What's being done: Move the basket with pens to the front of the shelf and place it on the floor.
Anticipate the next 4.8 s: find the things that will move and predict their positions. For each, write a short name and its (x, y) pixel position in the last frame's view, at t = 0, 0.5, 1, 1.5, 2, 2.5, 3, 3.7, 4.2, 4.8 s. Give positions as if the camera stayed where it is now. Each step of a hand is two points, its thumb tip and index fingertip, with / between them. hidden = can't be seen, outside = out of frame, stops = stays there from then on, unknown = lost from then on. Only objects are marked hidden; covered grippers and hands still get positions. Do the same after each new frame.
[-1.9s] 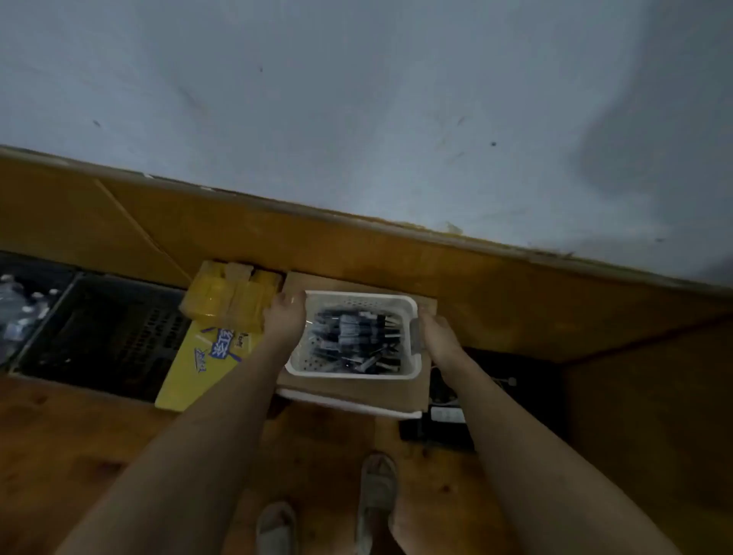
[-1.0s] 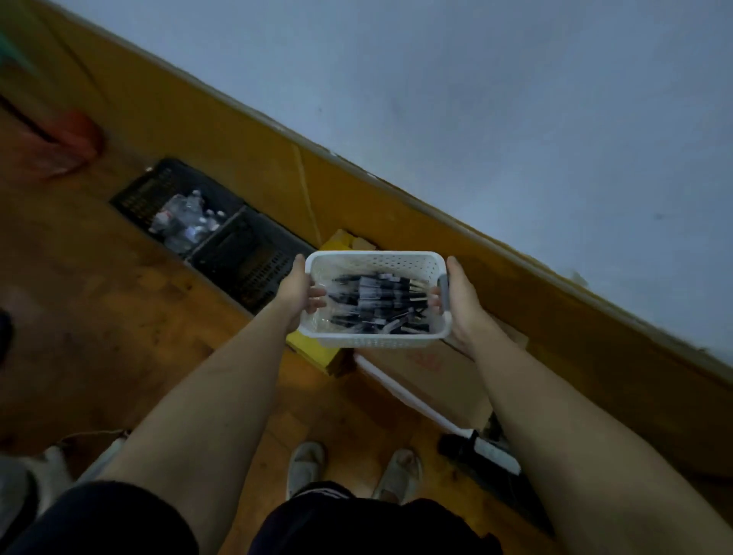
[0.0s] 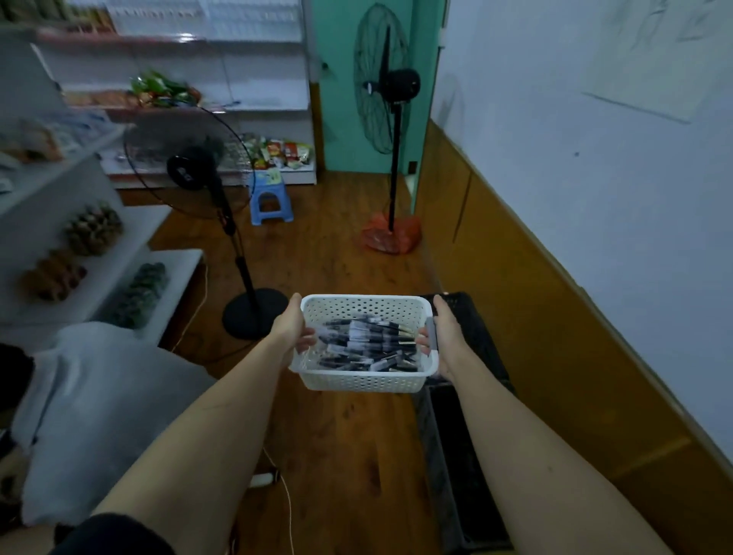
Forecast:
white plastic basket of pens: (365, 341) (357, 224) (332, 122) (311, 99) (304, 87) (287, 77) (281, 72) (278, 73) (279, 84) (277, 97)
left hand: (298, 295)/(320, 322) (304, 188)/(314, 215) (287, 88)/(293, 113) (274, 71)/(280, 91) (272, 64)/(276, 78) (260, 59)/(266, 72) (259, 56)/(263, 68) (258, 59)/(262, 71) (261, 71)/(264, 81) (260, 85)/(264, 95)
right hand: (432, 297)/(412, 322) (405, 179)/(391, 205) (369, 77)/(365, 102) (337, 64)/(335, 85) (326, 59)/(323, 78) (306, 54)/(304, 70) (298, 52)/(296, 64) (292, 58)/(292, 69) (290, 71)/(293, 80) (287, 86)/(291, 94)

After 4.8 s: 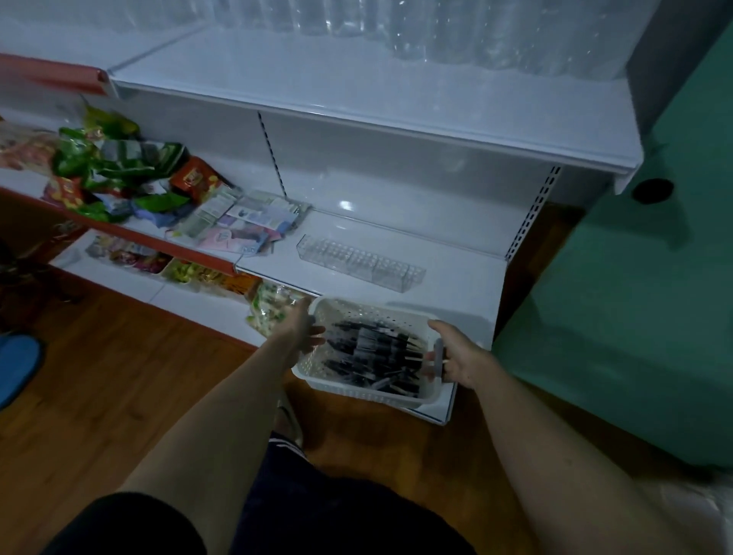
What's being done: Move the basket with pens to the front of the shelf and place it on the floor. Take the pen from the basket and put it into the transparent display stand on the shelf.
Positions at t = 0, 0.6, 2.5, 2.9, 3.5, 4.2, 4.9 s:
white plastic basket of pens: (370, 352) (304, 356) (330, 416) stops
black pen with clear cap: hidden hidden hidden hidden hidden (334, 391) (293, 302)
left hand: (310, 298)/(320, 324) (278, 320)/(282, 340) unknown
right hand: (427, 320)/(437, 333) (354, 348)/(362, 361) (362, 417)/(356, 422) (358, 411)/(358, 412) (338, 428)/(339, 421) (329, 379)/(331, 369) (282, 294)/(286, 298)

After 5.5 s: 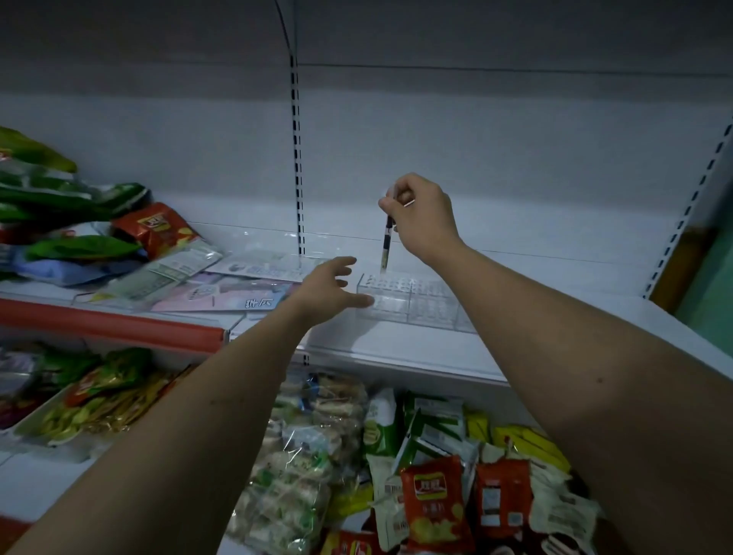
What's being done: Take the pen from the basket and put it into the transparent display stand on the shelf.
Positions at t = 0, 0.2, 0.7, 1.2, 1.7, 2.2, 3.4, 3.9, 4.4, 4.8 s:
black pen with clear cap: (387, 233) (381, 237) (378, 263) stops
black pen with clear cap: hidden hidden hidden hidden hidden hidden hidden outside (409, 491) (421, 336)
left hand: (374, 300)/(355, 261) (382, 303)/(369, 267) (388, 304)/(373, 275) (386, 296)/(361, 262) (337, 313)/(338, 312) (353, 500)/(369, 498) outside outside (371, 467)/(381, 474) (367, 321)/(378, 331)
right hand: (384, 199)/(390, 202) (381, 203)/(386, 208) (372, 244)/(376, 244) (375, 251)/(391, 238) (400, 311)/(394, 311) (384, 538)/(391, 509) outside outside (401, 485)/(410, 490) (422, 296)/(429, 300)

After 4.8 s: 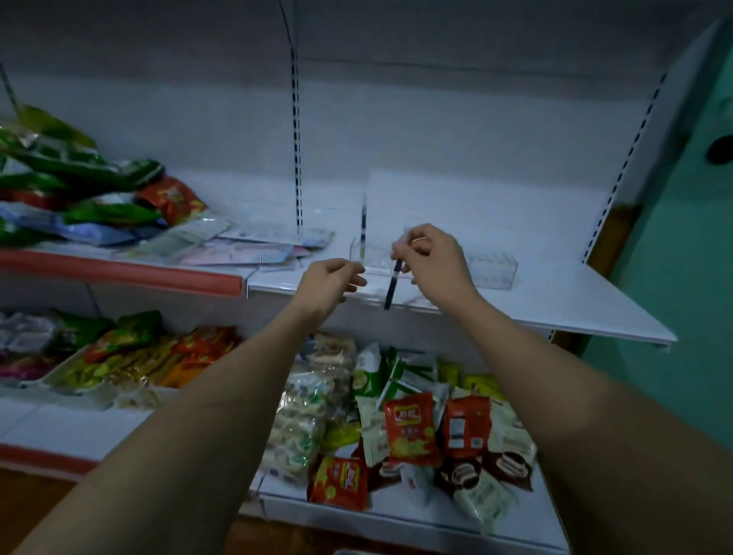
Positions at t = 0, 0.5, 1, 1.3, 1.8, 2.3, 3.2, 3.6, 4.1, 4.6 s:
black pen with clear cap: (396, 272) (385, 203) (374, 228) stops
left hand: (357, 263)/(365, 273) (369, 247)/(353, 224) (374, 252)/(361, 237) (375, 252)/(359, 231) (357, 220)/(349, 229) (352, 303)/(356, 320) (358, 488)/(369, 507) (337, 532)/(351, 552) (342, 525)/outside (359, 500)/(371, 523)
right hand: (397, 243)/(402, 247) (386, 175)/(389, 176) (369, 210)/(376, 211) (368, 208)/(377, 206) (391, 203)/(391, 213) (382, 326)/(391, 320) (381, 534)/(385, 526) outside outside (384, 529)/(383, 541)

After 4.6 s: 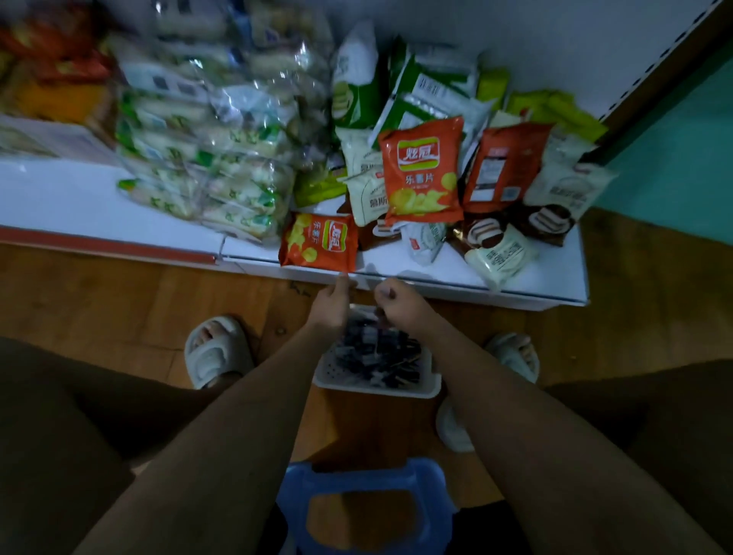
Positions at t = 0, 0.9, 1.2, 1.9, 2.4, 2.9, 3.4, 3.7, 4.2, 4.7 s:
black pen with clear cap: (383, 309) outside outside outside outside outside outside stops
left hand: (345, 266)/(361, 286) outside unknown
right hand: (376, 294)/(376, 305) outside unknown

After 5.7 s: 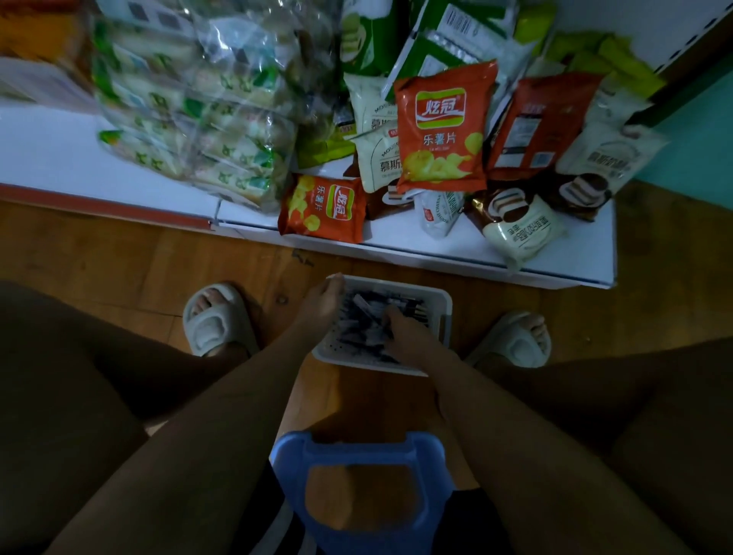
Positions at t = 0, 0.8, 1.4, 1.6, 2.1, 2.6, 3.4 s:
black pen with clear cap: (373, 312) (383, 232) hidden hidden hidden hidden hidden
left hand: (342, 272)/(353, 288) (319, 145)/(330, 157) unknown
right hand: (384, 341)/(382, 317) (371, 209)/(380, 212) unknown

